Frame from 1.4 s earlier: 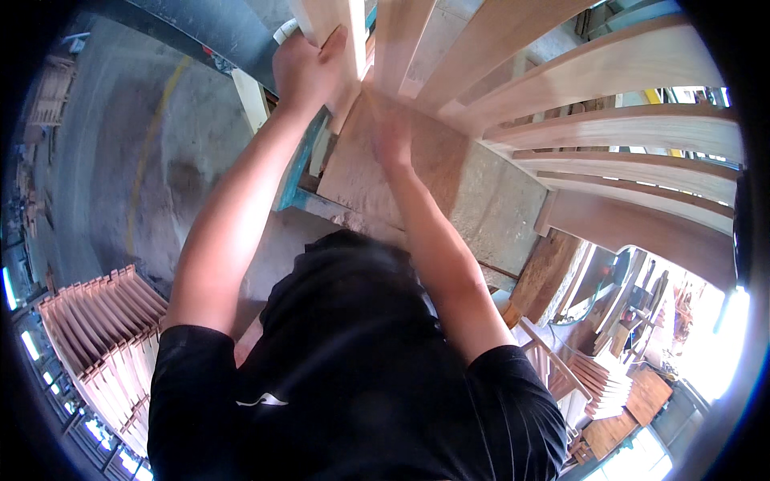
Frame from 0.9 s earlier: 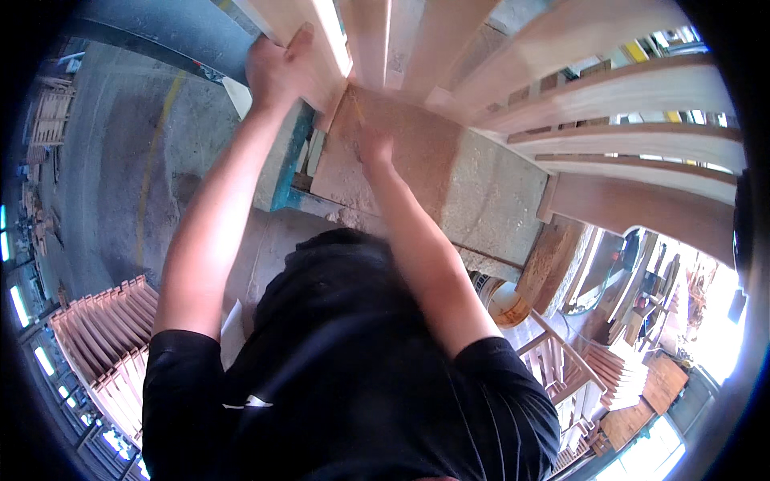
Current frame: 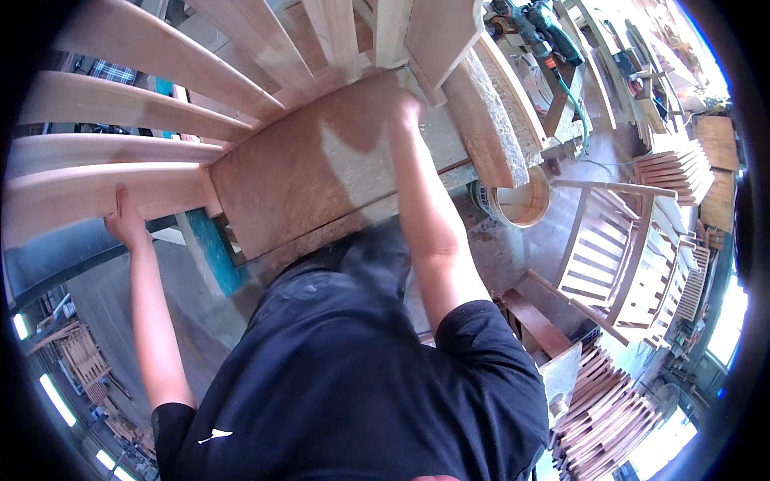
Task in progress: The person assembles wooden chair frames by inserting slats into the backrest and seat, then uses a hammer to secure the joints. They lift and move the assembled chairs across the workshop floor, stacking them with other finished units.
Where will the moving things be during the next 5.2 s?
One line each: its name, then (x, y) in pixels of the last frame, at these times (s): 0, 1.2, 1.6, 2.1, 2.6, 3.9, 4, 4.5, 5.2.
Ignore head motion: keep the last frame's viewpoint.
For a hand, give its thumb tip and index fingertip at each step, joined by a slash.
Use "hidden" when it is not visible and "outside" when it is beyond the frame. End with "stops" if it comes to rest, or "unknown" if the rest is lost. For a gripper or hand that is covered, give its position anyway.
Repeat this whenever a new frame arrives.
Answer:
slatted wooden chair frame: (205, 66) (253, 20) (253, 20) (253, 20) (253, 20) (249, 10) (243, 18) (260, 13) outside
small yellow-handled brush: (401, 82) (420, 145) (506, 241) (493, 196) (490, 187) (553, 115) (522, 100) (520, 97) hidden
left hand: (121, 182)/(119, 182) (208, 206)/(200, 204) (513, 195)/(523, 175) (523, 184)/(516, 172) (510, 185)/(506, 175) (190, 147)/(159, 156) (178, 129)/(145, 138) (165, 129)/(149, 142) (181, 130)/(151, 146)
right hand: (392, 101)/(394, 99) (430, 170)/(420, 181) (507, 255)/(508, 250) (501, 200)/(498, 201) (496, 195)/(490, 197) (552, 151)/(550, 146) (530, 133)/(529, 132) (517, 110)/(523, 106) (453, 38)/(459, 34)

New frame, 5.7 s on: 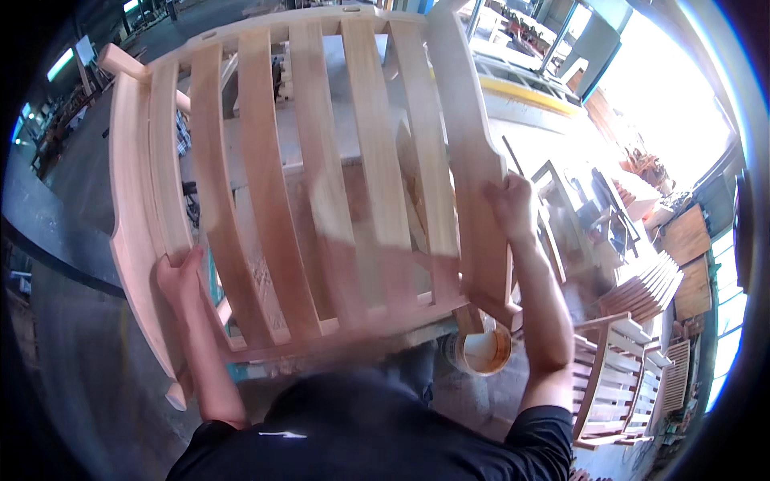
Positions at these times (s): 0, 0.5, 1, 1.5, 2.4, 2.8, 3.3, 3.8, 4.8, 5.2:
slatted wooden chair frame: (322, 192) (318, 228) (331, 240) (394, 275) (296, 272) (287, 251) (289, 259) (323, 261) (312, 77) (314, 58)
small yellow-handled brush: hidden hidden hidden hidden (344, 390) (279, 392) (499, 359) (479, 308) (503, 177) (437, 103)
left hand: (195, 249)/(186, 252) (201, 257)/(199, 255) (210, 259)/(193, 254) (355, 346)/(340, 295) (369, 348)/(350, 303) (368, 339)/(355, 301) (354, 336)/(353, 309) (238, 349)/(238, 333) (252, 71)/(221, 38) (256, 44)/(225, 22)
right hand: (488, 188)/(500, 200) (466, 191)/(476, 188) (494, 182)/(490, 187) (479, 283)/(485, 284) (356, 400)/(354, 396) (313, 422)/(314, 402) (478, 358)/(464, 358) (465, 315)/(468, 305) (494, 194)/(464, 188) (423, 139)/(413, 136)

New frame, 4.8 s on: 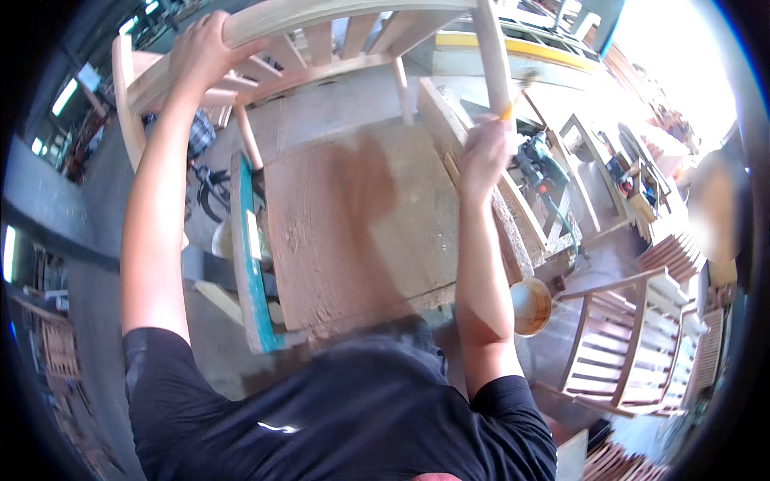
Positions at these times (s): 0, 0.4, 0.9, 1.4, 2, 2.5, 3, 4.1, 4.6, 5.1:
slatted wooden chair frame: (319, 42) (316, 34) (300, 45) (307, 37) (307, 47) (295, 38) hidden (356, 189) (347, 201) (366, 170)
small yellow-handled brush: (511, 106) (439, 49) (439, 35) hidden hidden (309, 154) (516, 200) hidden hidden (505, 206)
left hand: (262, 43)/(229, 21) (262, 23)/(230, 10) (273, 21)/(233, 6) (273, 22)/(230, 6) (273, 23)/(228, 11) (245, 21)/(225, 8) unknown
right hand: (505, 122)/(476, 122) (432, 84)/(422, 83) (441, 38)/(433, 36) (254, 117)/(254, 116) (206, 105)/(204, 112) (330, 167)/(330, 173) (520, 215)/(522, 217) (526, 231)/(526, 225) (500, 234)/(511, 223) (504, 234)/(531, 229)

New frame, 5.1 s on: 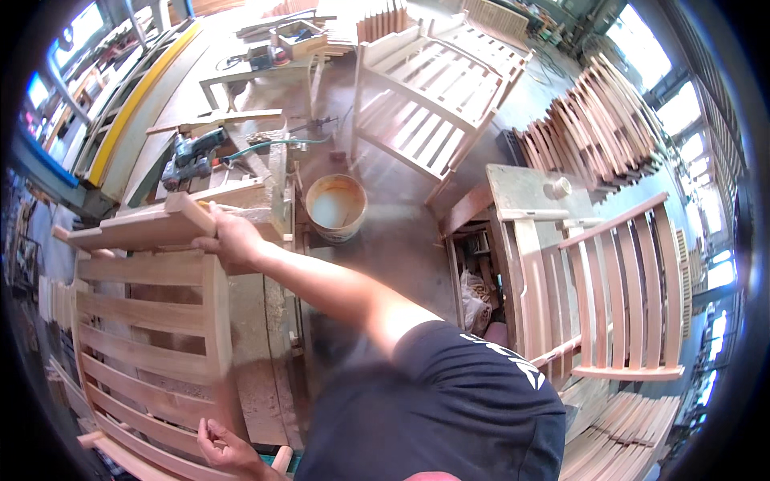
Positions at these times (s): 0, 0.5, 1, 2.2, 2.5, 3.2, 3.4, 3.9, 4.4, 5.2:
slatted wooden chair frame: (144, 337) (112, 251) stops
left hand: (212, 419)/(204, 419) (474, 291)/(464, 271) (666, 279)/(676, 298) (548, 303)/(557, 313) (498, 216)/(508, 219) (434, 124)/(420, 128) (428, 107)/(413, 113) (418, 107)/(418, 112) (410, 103)/(409, 108) (396, 102)/(390, 109)
right hand: (202, 242)/(212, 207) (371, 304)/(369, 294) (475, 303)/(475, 301) (488, 324)/(483, 324) (467, 268)/(465, 267) (480, 153)/(485, 153) (483, 122)/(493, 118) (483, 119)/(488, 119) (473, 117)/(479, 117) (475, 105)/(468, 104)

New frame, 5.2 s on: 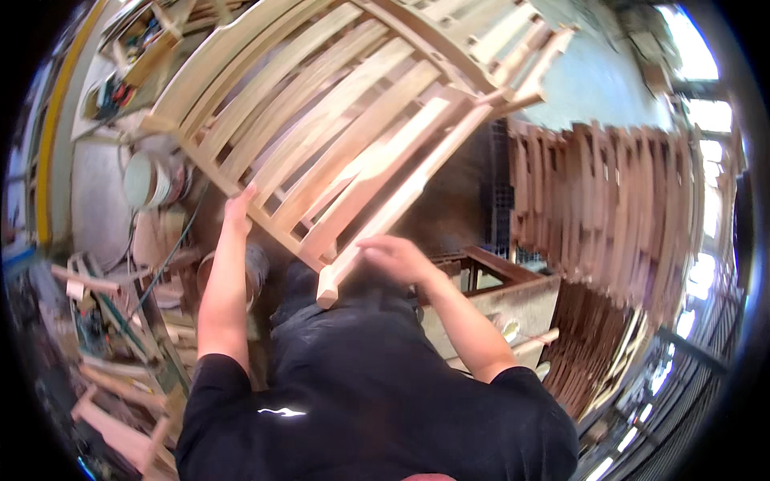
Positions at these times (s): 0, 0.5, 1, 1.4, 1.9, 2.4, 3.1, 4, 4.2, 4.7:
slatted wooden chair frame: (325, 120) (320, 112) (319, 102) (323, 123) (320, 123) (332, 86) stops
slatted wooden chair frame: (487, 36) (487, 36) (487, 36) (487, 36) (487, 36) (487, 36) (503, 27) (478, 14) (477, 7) (484, 9)
left hand: (253, 185)/(252, 185) (234, 165)/(233, 168) (240, 163)/(239, 163) (228, 161)/(226, 163) (234, 167)/(232, 168) (383, 69)/(339, 50) (526, 109)/(523, 93) (521, 96)/(514, 95) (499, 107)/(492, 110) (485, 125)/(485, 139)
right hand: (367, 259)/(361, 237) (416, 196)/(409, 183) (405, 205)/(396, 192) (389, 208)/(381, 195) (396, 215)/(386, 200) (495, 201)/(490, 191) (542, 126)/(539, 126) (556, 23)/(552, 28) (559, 35)/(551, 35) (559, 36)/(555, 41)

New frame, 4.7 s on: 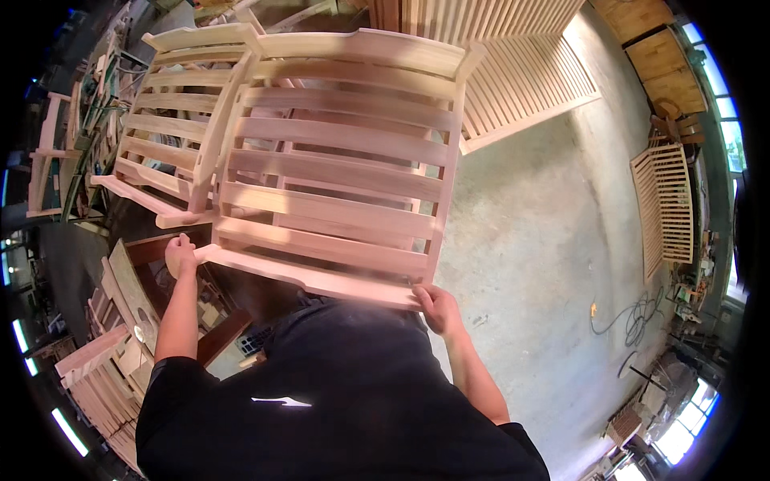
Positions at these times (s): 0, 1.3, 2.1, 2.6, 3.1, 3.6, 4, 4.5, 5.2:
slatted wooden chair frame: (337, 168) (331, 180) (349, 154) (336, 149) (331, 141) (356, 147) (464, 189) (596, 276) (660, 253)
left hand: (183, 234)/(187, 243) (311, 268)/(301, 271) (348, 229)/(316, 233) (346, 164)/(311, 186) (335, 132)/(330, 148) (367, 130)/(363, 139) (466, 169)/(470, 172) (577, 302)/(578, 303) (654, 251)/(645, 246)
right hand: (419, 291)/(418, 291) (416, 260)/(409, 254) (441, 47)/(430, 22) (401, 52)/(398, 43) (400, 56)/(400, 58) (439, 45)/(431, 46) (499, 67)/(490, 66) (560, 208)/(540, 214) (374, 184)/(368, 171)

